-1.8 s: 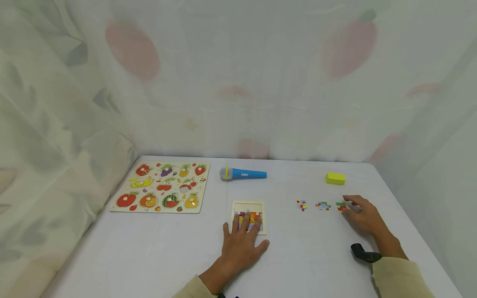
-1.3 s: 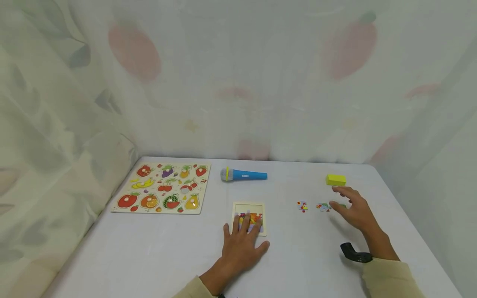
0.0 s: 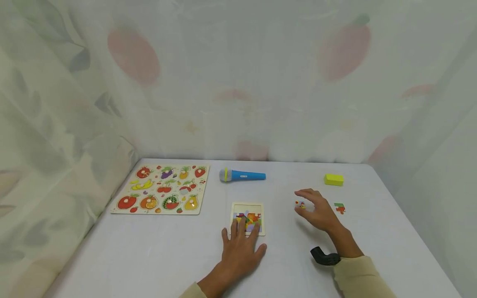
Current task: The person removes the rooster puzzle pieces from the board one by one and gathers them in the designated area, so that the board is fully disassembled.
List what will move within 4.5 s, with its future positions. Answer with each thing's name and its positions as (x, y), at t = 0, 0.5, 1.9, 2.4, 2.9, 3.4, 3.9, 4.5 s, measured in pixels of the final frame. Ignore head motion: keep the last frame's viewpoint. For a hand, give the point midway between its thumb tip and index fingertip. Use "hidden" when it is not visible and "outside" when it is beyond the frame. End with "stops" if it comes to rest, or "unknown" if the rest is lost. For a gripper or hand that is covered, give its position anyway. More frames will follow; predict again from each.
right hand: (291, 201) (278, 200) (241, 211) (238, 214) stops

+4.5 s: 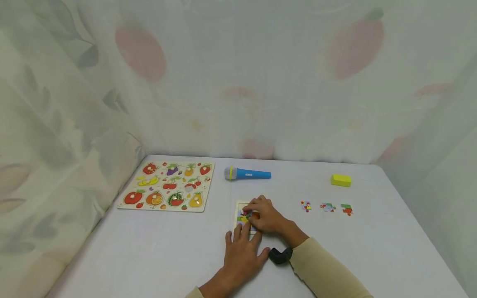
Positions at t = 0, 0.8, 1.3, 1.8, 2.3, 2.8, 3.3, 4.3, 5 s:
purple, blue and green rooster tail puzzle piece: (243, 215) (243, 216) (244, 216) (257, 208) (282, 207) (302, 213) (315, 220) (312, 226) (312, 227)
right hand: (241, 215) (239, 216) (240, 214) (252, 208) (276, 208) (297, 214) (312, 221) (309, 227) (306, 213)

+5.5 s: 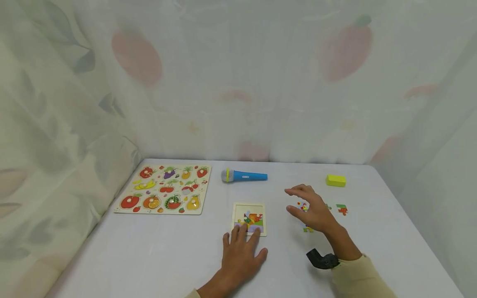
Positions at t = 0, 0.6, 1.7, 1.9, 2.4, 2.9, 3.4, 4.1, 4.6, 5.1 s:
multicolored rooster body puzzle piece: (249, 219) (249, 219) (249, 219) (249, 219) (249, 219) (249, 217) (248, 217) (249, 216) (259, 210) (283, 208)
right hand: (281, 201) (259, 201) (245, 215) (245, 217) (246, 215) (246, 214) (244, 217) (245, 214) (257, 208) (280, 208)

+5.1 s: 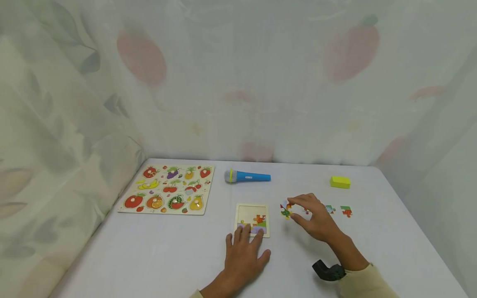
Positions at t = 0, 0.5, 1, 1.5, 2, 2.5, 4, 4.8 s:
multicolored rooster body puzzle piece: (286, 209) (309, 214) (330, 220) (333, 228) stops
right hand: (284, 209) (308, 215) (329, 222) (333, 226) (334, 227) (320, 210) (259, 207) (254, 220)

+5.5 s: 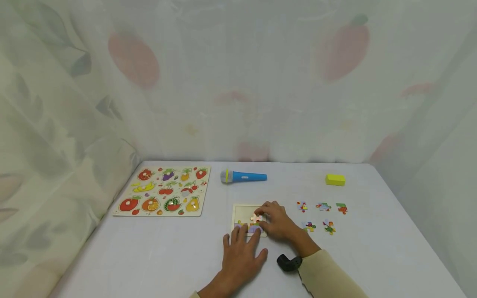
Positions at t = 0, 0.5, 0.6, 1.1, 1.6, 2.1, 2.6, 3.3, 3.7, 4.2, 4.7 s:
orange and red rooster chest puzzle piece: (256, 218) (256, 218) (256, 217) (266, 213) (285, 212) (309, 213) (334, 219) (344, 226) stops
right hand: (252, 220) (252, 219) (253, 217) (263, 213) (284, 212) (309, 215) (334, 221) (346, 227) (346, 227) (345, 227) (340, 223)

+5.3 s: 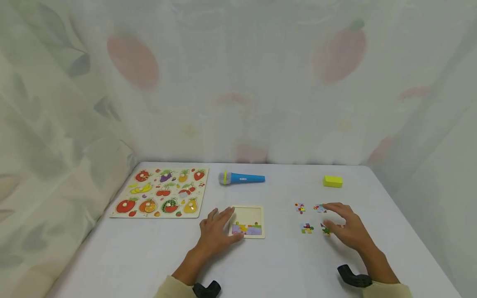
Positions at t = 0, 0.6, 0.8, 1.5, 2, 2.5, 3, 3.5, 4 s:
right hand: (319, 215) (281, 209) (269, 210) (241, 217) (234, 223) (231, 227) (232, 226) stops

